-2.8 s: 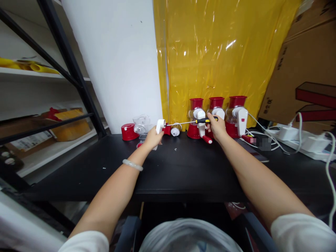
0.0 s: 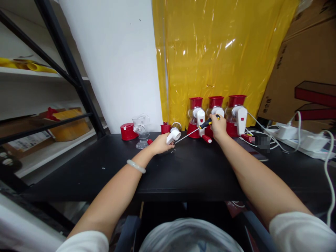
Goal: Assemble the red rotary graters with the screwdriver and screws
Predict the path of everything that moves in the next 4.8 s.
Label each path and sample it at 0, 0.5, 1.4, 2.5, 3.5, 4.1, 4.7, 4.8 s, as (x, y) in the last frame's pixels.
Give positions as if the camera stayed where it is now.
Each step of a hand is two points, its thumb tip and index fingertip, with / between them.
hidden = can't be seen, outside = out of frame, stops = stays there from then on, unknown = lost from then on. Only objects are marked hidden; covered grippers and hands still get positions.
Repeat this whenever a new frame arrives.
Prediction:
white plastic crank arm: (172, 136) (172, 136) (172, 137) (171, 136) (170, 136) (166, 132) (161, 128) (160, 127)
black and yellow screwdriver: (200, 127) (200, 127) (200, 127) (199, 127) (199, 126) (202, 117) (199, 116) (198, 116)
right hand: (210, 115)/(212, 119) (211, 113)/(213, 118) (211, 115)/(212, 119) (211, 114)/(212, 118) (212, 115)/(213, 118) (224, 109)/(223, 113) (220, 105)/(219, 112) (220, 105)/(219, 112)

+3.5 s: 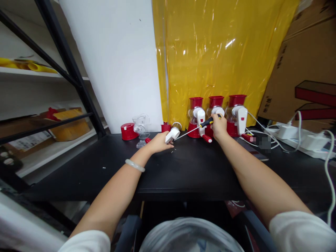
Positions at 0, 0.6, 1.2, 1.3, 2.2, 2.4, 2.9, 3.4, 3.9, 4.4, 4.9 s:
white plastic crank arm: (171, 136) (166, 132) (161, 128) (160, 127) (159, 127) (159, 127) (147, 123) (149, 126) (152, 125) (156, 125) (157, 123)
black and yellow screwdriver: (200, 126) (202, 117) (199, 116) (199, 116) (197, 117) (197, 117) (199, 116) (200, 118) stops
right hand: (212, 114)/(213, 118) (224, 108)/(223, 113) (220, 105)/(219, 111) (220, 104)/(219, 112) (218, 105)/(217, 111) (218, 105)/(217, 112) (223, 102)/(220, 111) (224, 102)/(220, 111) (223, 102)/(220, 112) (219, 105)/(218, 113) (221, 107)/(216, 114)

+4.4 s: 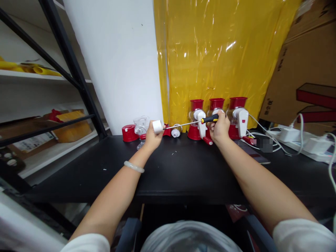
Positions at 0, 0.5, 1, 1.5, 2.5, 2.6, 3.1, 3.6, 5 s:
right hand: (220, 107)/(219, 116) (222, 109)/(217, 116) (219, 110)/(212, 116) (218, 110)/(213, 116) (218, 112)/(211, 116) (217, 113)/(211, 115) (214, 111)/(213, 115) (216, 114)/(212, 114) (214, 112)/(213, 115)

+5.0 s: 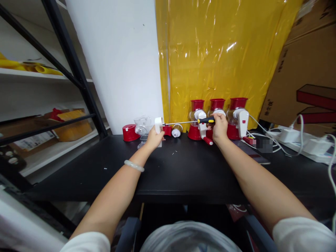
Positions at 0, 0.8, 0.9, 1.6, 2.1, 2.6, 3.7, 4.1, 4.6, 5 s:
right hand: (214, 113)/(213, 115) (215, 115)/(213, 115) (215, 114)/(214, 115) (218, 114)/(214, 115) (216, 111)/(214, 117) (218, 114)/(213, 114) (221, 115)/(214, 115) (217, 112)/(215, 115) (224, 112)/(214, 116) (215, 113)/(214, 117)

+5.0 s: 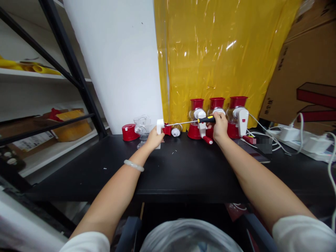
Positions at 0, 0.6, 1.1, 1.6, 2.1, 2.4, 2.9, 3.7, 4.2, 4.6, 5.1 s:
right hand: (214, 112)/(213, 116) (217, 112)/(213, 114) (221, 109)/(212, 116) (215, 112)/(211, 116) (220, 111)/(211, 116) (216, 113)/(211, 115) (215, 111)/(210, 117) (214, 113)/(211, 115) (215, 116)/(210, 115) (212, 112)/(209, 118) (215, 117)/(208, 116)

